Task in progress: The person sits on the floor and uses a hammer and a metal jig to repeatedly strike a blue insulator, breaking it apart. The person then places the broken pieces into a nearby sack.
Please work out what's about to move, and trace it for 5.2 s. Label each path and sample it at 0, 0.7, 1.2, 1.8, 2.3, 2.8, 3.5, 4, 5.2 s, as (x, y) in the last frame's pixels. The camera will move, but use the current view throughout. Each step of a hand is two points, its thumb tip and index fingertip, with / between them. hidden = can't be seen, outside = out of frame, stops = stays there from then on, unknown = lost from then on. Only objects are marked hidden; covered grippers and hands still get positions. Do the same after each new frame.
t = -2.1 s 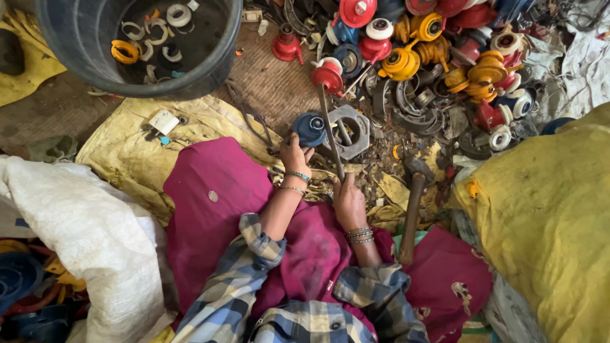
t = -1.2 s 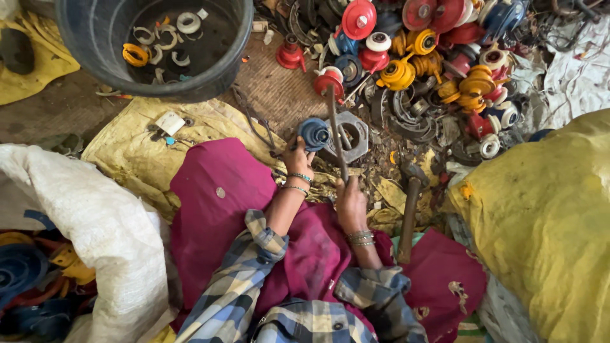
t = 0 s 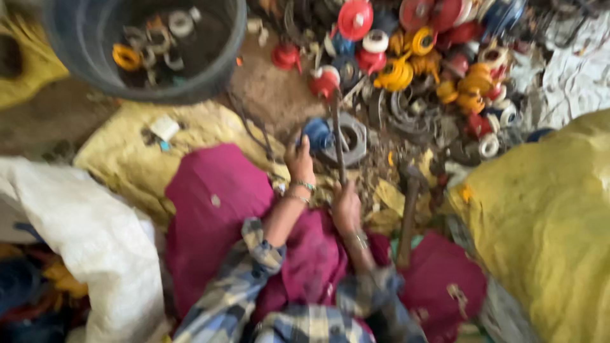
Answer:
blue insulator: (317, 135) (315, 136) (314, 141) (313, 136) (319, 145) (321, 140) (326, 139) (329, 144) (332, 142)
long metal blade: (338, 143) (339, 144) (335, 147) (339, 142) (339, 138) (343, 141) (366, 139) hidden hidden
left hand: (303, 130)/(300, 121) (301, 132)/(299, 128) (313, 135)/(309, 131) (317, 150)/(303, 125) (314, 154)/(312, 128) (318, 148)/(316, 124) (333, 144)/(315, 114) (316, 138)/(315, 126) (319, 136)/(318, 121)
right hand: (339, 183)/(345, 182) (337, 188)/(347, 183) (336, 188)/(344, 192) (341, 187)/(347, 190) (340, 189)/(347, 188) (347, 184)/(353, 187) (361, 181)/(374, 170) (355, 187)/(361, 183) (360, 171)/(363, 168)

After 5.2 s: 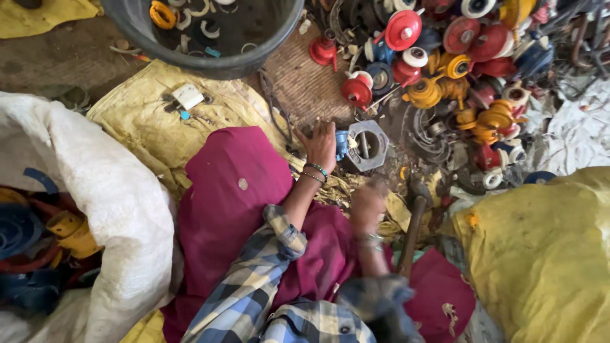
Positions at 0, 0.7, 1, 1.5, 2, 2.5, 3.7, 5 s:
blue insulator: (341, 144) (343, 141) (341, 142) (340, 142) (344, 135) (343, 139) (339, 141) (328, 145)
long metal blade: hidden (363, 146) (495, 114) (376, 128) (366, 148) (391, 141) (423, 156) (350, 151)
left hand: (329, 135)/(332, 121) (334, 141)/(331, 119) (329, 136)/(331, 123) (329, 136)/(332, 120) (336, 144)/(335, 120) (335, 144)/(335, 120) (325, 138)/(329, 118) (332, 149)/(322, 130)
right hand: (364, 178)/(367, 176) (354, 178)/(363, 174) (416, 192)/(404, 183) (365, 177)/(367, 182) (356, 182)/(359, 178) (368, 188)/(371, 186) (380, 194)/(376, 188) (345, 196)/(346, 197)

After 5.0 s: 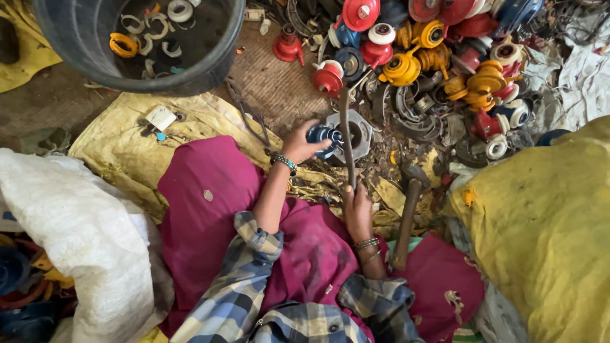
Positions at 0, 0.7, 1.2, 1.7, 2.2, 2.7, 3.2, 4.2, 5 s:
blue insulator: (323, 139) (321, 135) (325, 137) (331, 138) (322, 146) (319, 143) (310, 147) (339, 135) (323, 139)
long metal blade: (347, 141) (401, 113) (347, 128) (350, 136) (376, 140) (398, 115) (354, 138) (390, 156) (381, 147)
left hand: (327, 143)/(316, 125) (314, 149)/(306, 118) (314, 134)/(312, 126) (317, 137)/(316, 129) (307, 142)/(305, 133) (306, 140)/(305, 132) (302, 136)/(302, 136) (338, 152)/(341, 129) (325, 125)/(319, 141)
right hand: (349, 188)/(350, 189) (373, 188)/(376, 181) (343, 176)/(350, 177) (345, 177)/(353, 177) (354, 182)/(356, 182) (371, 187)/(367, 186) (348, 183)/(352, 188) (365, 188)/(373, 188) (360, 182)/(365, 176)

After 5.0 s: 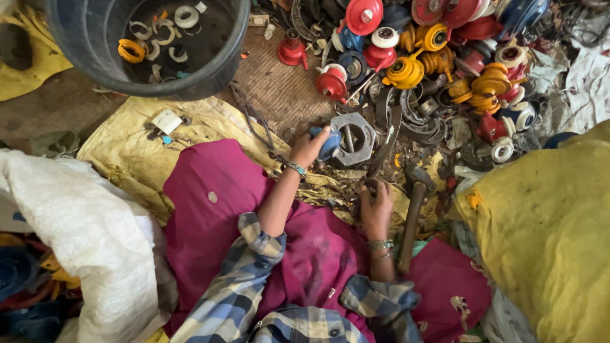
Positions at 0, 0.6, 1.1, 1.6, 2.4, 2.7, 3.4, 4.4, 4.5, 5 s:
blue insulator: (327, 143) (323, 142) (344, 128) (347, 132) (354, 123) (360, 134) (360, 133) (360, 136) (352, 125) (358, 136)
long metal blade: (385, 151) (368, 160) stops
wooden-handled hammer: (413, 215) (413, 209) (397, 201) (406, 208) (383, 178) (486, 183) (520, 196) (395, 172) (398, 172) (571, 227)
left hand: (329, 128)/(323, 145) (324, 160)/(307, 156) (329, 139)/(330, 136) (336, 139)/(332, 140) (343, 133)/(339, 135) (348, 141)/(344, 142) (346, 139)/(343, 142) (345, 142)/(343, 142) (338, 135)/(338, 139) (345, 144)/(341, 146)
right hand: (364, 186)/(369, 179) (406, 215)/(421, 216) (397, 200)/(390, 200) (401, 205)/(396, 204) (369, 202)/(387, 194) (427, 205)/(469, 203) (449, 210)/(492, 211) (386, 204)/(404, 188) (381, 205)/(404, 186) (485, 220)/(526, 220)

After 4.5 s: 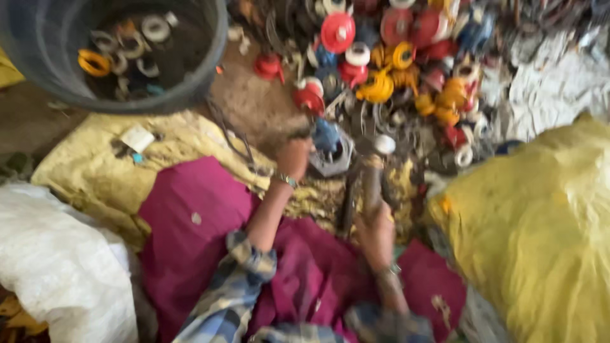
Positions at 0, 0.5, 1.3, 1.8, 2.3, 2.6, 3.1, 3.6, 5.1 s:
blue insulator: (325, 135) (331, 146) (313, 142) (321, 148) (322, 148) (322, 148) (311, 145) (310, 153) (306, 151)
wooden-handled hammer: (373, 181) (526, 226) (490, 203) (445, 193) (446, 192) (374, 191) (383, 189) (369, 213) (364, 212)
left hand: (312, 145)/(311, 149) (319, 154)/(315, 156) (305, 144)/(302, 149) (312, 156)/(309, 160) (312, 156)/(309, 158) (311, 154)/(308, 157) (302, 144)/(299, 147) (319, 147)/(317, 136) (306, 168)/(291, 154)
right hand: (357, 212)/(378, 193) (452, 222)/(487, 220) (425, 220)/(463, 215) (391, 219)/(418, 215) (399, 214)/(429, 208) (352, 212)/(370, 201) (369, 214)/(383, 204) (360, 223)/(359, 223) (355, 219)/(353, 219)

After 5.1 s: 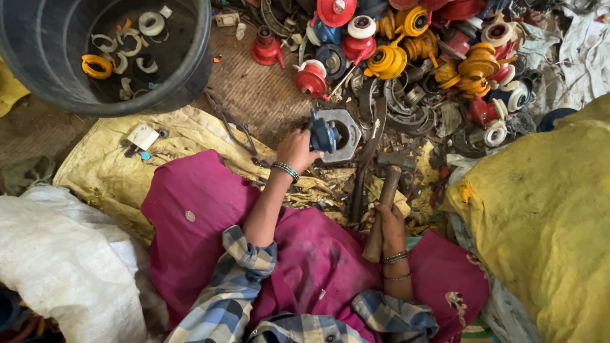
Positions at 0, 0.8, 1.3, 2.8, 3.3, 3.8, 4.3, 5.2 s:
blue insulator: (322, 134) (331, 131) (322, 136) (343, 131) (344, 135) (346, 137) (345, 134) (347, 141)
wooden-handled hammer: (387, 195) (387, 193) (387, 190) (380, 175) (403, 167) (581, 213) (452, 172) (583, 216)
left hand: (323, 152)/(307, 138) (329, 143)/(321, 123) (316, 150)/(313, 127) (345, 148)/(337, 124) (345, 148)/(337, 127) (344, 153)/(337, 132) (343, 149)/(334, 128) (345, 154)/(338, 134)
right hand: (377, 203)/(376, 203) (379, 200)/(376, 200) (380, 195)/(378, 195) (370, 191)/(384, 176) (383, 181)/(401, 163) (520, 234)/(550, 206) (421, 203)/(422, 201) (490, 207)/(525, 187)

